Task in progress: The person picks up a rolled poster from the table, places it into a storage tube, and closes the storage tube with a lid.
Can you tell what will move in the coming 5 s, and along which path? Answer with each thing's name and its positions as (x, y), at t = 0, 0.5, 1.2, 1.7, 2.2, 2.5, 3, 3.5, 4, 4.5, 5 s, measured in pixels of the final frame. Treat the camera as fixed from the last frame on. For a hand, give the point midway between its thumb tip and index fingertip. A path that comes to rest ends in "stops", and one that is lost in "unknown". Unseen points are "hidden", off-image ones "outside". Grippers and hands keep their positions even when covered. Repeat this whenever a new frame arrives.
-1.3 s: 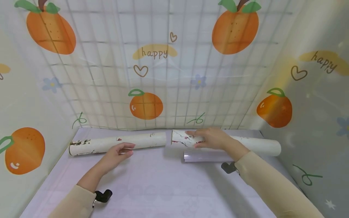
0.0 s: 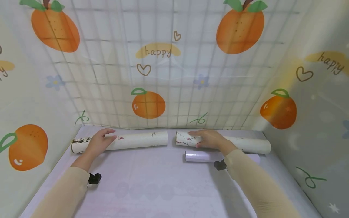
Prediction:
white storage tube with blossom print: (120, 142) (120, 142) (120, 142) (119, 141) (119, 141) (119, 141) (120, 142) (119, 145) (117, 147) (113, 151) (112, 155)
left hand: (129, 132) (128, 133) (138, 134) (139, 135) (140, 137) (140, 138) (141, 139) (141, 142) (139, 142) (135, 146) (134, 151)
right hand: (202, 138) (202, 138) (203, 136) (206, 135) (210, 137) (211, 140) (215, 145) (218, 149) (220, 151) stops

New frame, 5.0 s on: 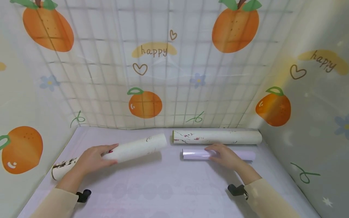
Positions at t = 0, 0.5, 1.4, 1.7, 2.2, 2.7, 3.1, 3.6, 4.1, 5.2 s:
white storage tube with blossom print: (110, 156) (110, 159) (112, 162) (114, 163) (117, 163) (119, 163) (119, 163) (121, 162) (120, 162) (118, 163)
rolled pale lavender poster: (219, 155) (220, 152) (220, 148) (216, 147) (210, 150) (204, 151) (201, 150) (197, 149) stops
left hand: (132, 150) (131, 154) (133, 157) (134, 158) (136, 159) stops
right hand: (217, 151) (218, 150) (217, 147) (214, 147) (208, 149) (203, 150) (199, 151) (194, 151) (199, 148) (216, 146)

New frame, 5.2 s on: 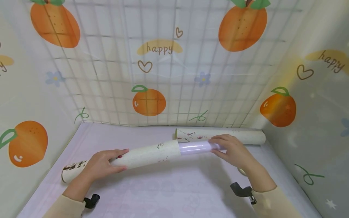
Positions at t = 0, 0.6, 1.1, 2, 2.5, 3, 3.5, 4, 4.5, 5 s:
rolled pale lavender poster: (197, 147) (190, 149) (186, 149) (187, 149) (186, 149) (188, 149) (190, 150) stops
right hand: (220, 145) (211, 148) (208, 148) (221, 140) (222, 143) (219, 145) (211, 148) (206, 150) (206, 148) (202, 150)

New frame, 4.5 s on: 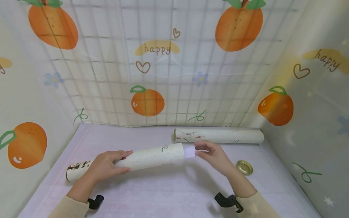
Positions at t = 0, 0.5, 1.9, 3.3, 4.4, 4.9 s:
right hand: (204, 147) (200, 150) (210, 149) (248, 153) (249, 161) (249, 162)

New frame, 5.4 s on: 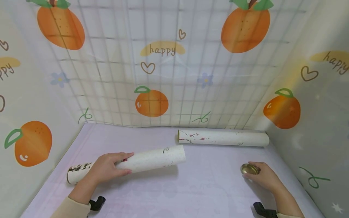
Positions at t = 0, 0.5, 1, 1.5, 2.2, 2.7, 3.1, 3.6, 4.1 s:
round gold lid: (249, 170) (248, 168) (243, 162) (239, 156) (227, 149) (216, 148) (208, 148) (200, 150) (194, 153)
right hand: (254, 166) (252, 164) (249, 159) (245, 153) (234, 146) (224, 146) (217, 146) (210, 149) (205, 150)

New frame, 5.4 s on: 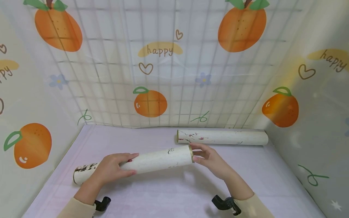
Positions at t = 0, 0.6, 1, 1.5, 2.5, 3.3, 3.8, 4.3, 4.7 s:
white storage tube with blossom print: (133, 164) (133, 165) (131, 164) (131, 163) (131, 164) (132, 164) (132, 164) (131, 163) (126, 157)
round gold lid: (191, 154) (191, 155) (190, 152) (189, 151) (189, 152) (190, 154) (189, 154) (188, 153) (182, 146)
left hand: (151, 161) (151, 162) (149, 161) (149, 161) (150, 160) (150, 161) (151, 161) (150, 159) (146, 153)

